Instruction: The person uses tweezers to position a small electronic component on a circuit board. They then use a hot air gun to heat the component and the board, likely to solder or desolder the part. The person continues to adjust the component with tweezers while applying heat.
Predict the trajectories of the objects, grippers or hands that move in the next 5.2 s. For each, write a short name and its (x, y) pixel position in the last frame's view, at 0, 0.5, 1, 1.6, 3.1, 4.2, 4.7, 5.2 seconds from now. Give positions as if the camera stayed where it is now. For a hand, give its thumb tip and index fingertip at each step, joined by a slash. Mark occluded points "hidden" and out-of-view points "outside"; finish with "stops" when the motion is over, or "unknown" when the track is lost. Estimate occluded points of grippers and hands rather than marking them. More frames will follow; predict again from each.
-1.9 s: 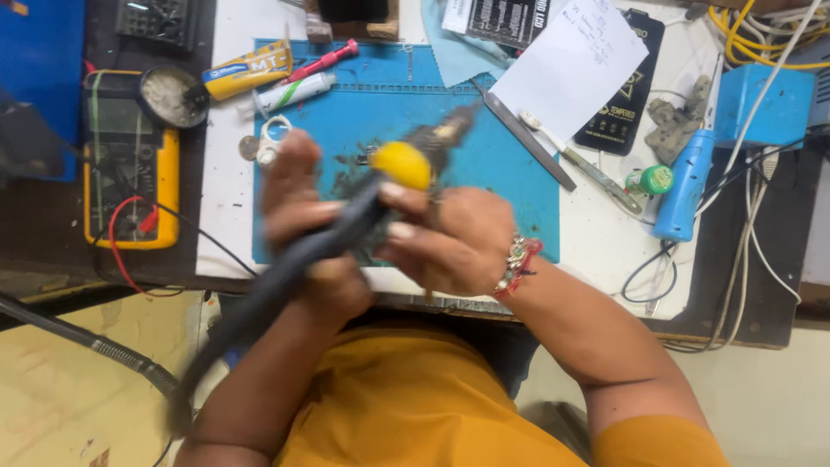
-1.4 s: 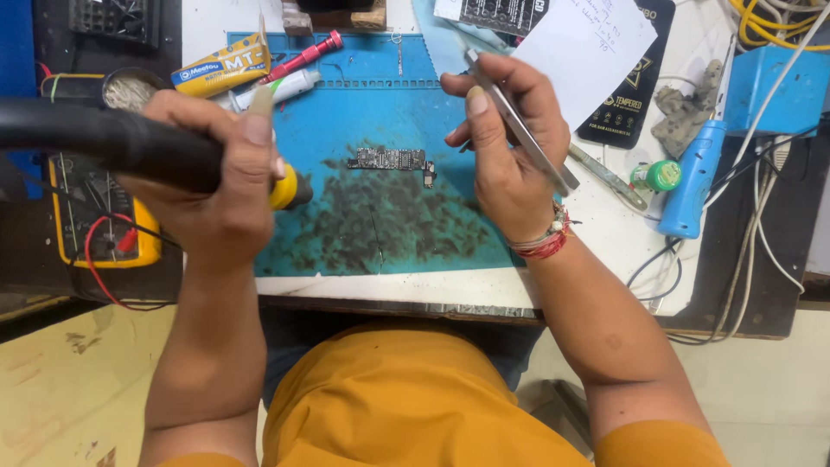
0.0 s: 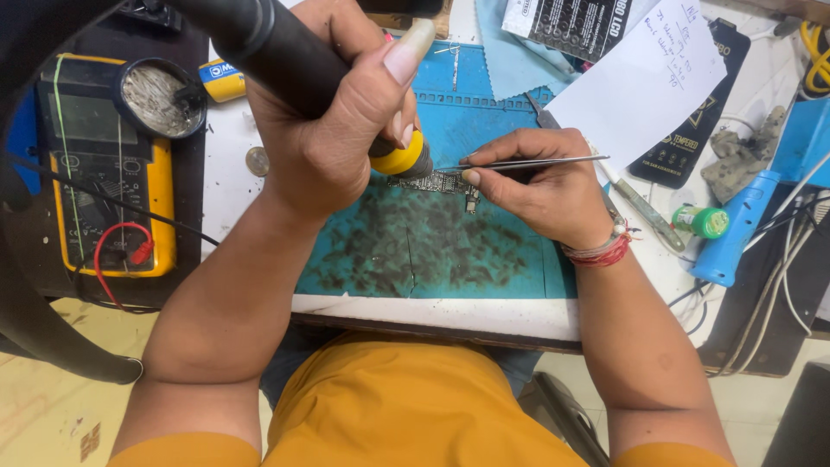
left hand: (397, 55)/(380, 93) (401, 60)/(382, 102) (406, 64)/(386, 105) (411, 62)/(387, 108) (409, 70)/(385, 110) (412, 63)/(391, 104) (405, 62)/(382, 99) (404, 61)/(381, 100)

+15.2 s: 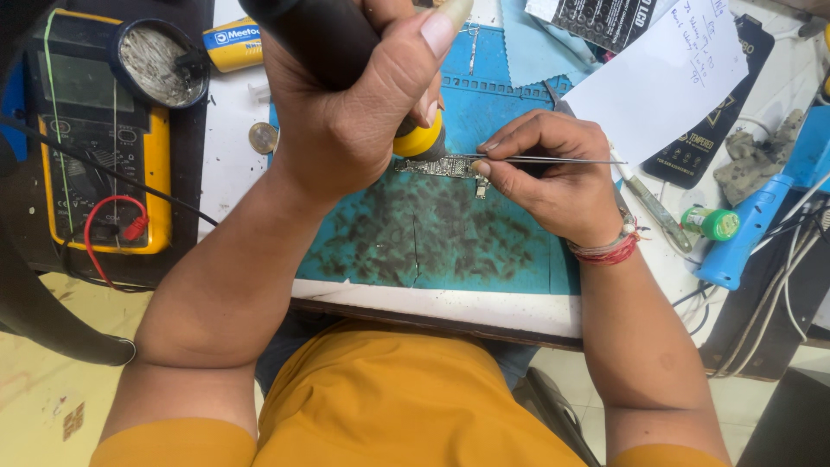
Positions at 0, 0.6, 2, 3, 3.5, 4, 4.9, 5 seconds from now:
metal tweezers: (536, 160) (536, 161) (534, 164) (529, 183) (548, 194) (589, 172) (509, 177) (501, 181)
flat gray metal file: hidden hidden hidden (579, 149) (579, 149) (553, 148) (492, 149) (492, 149)
left hand: (435, 28)/(418, 77) (434, 32)/(417, 79) (435, 31)/(428, 63) (432, 35)/(424, 86) (437, 37)/(423, 88) (435, 38)/(427, 84) (423, 31)/(418, 89) (422, 31)/(418, 83)
right hand: (484, 169)/(495, 158) (483, 171)/(495, 159) (480, 173)/(493, 161) (482, 175)/(490, 161) (504, 174)/(503, 158) (566, 164)/(574, 153) (470, 198)/(486, 169) (470, 196)/(481, 169)

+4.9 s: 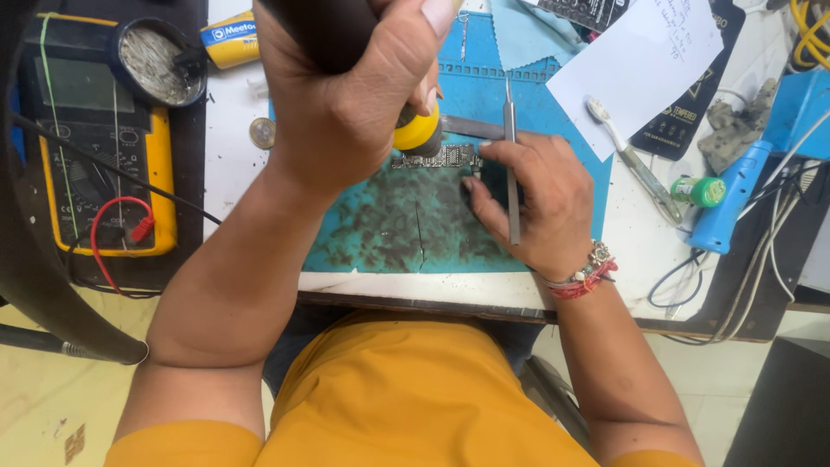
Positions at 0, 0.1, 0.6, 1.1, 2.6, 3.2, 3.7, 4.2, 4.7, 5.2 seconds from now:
hot air gun with black handle and yellow collar: (350, 49) (348, 49) (347, 55) (348, 56) (358, 67) (365, 72) (362, 73) (357, 69) (349, 63) (351, 64)
metal tweezers: (511, 162) (504, 166) (522, 177) (533, 166) (585, 147) (513, 140) (510, 144) (584, 137) (553, 154) (551, 156)
small circuit board: (441, 157) (440, 158) (452, 163) (468, 135) (475, 138) (470, 135) (465, 137) stops
left hand: (426, 12)/(422, 72) (424, 12)/(422, 66) (428, 19)/(431, 46) (438, 20)/(432, 57) (446, 27)/(430, 70) (451, 32)/(425, 80) (454, 31)/(424, 79) (449, 28)/(423, 78) (442, 23)/(430, 58) (446, 27)/(430, 65)
right hand: (472, 185)/(488, 154) (472, 182)/(483, 155) (483, 191)/(502, 166) (488, 171)/(515, 153) (541, 124)/(542, 96) (477, 152)/(490, 122) (470, 155)/(486, 124) (540, 126)/(544, 105) (505, 151)/(511, 133) (504, 154)/(510, 136)

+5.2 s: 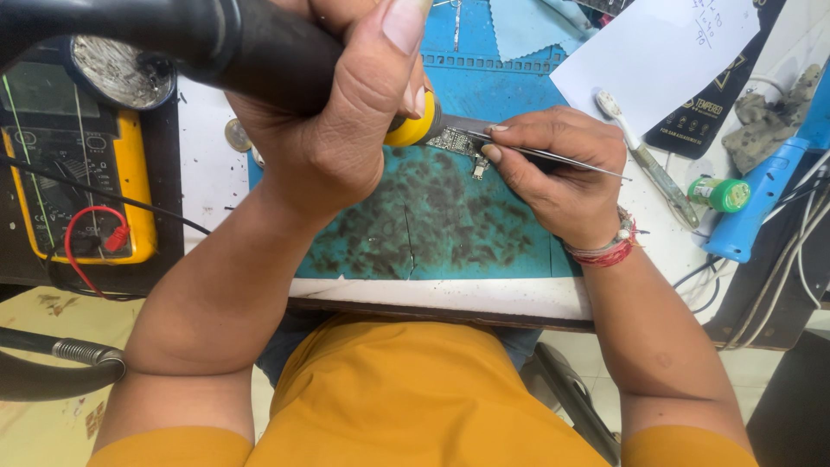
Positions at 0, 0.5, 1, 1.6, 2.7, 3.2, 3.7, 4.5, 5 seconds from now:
hot air gun with black handle and yellow collar: (306, 69) (305, 66) (306, 65) (314, 71) (324, 80) stops
left hand: (406, 25)/(393, 66) (403, 18)/(390, 66) (406, 22)/(392, 64) (408, 28)/(399, 64) (419, 27)/(393, 79) (425, 29)/(393, 84) (422, 27)/(395, 84) (419, 31)/(401, 75) (420, 33)/(407, 63)

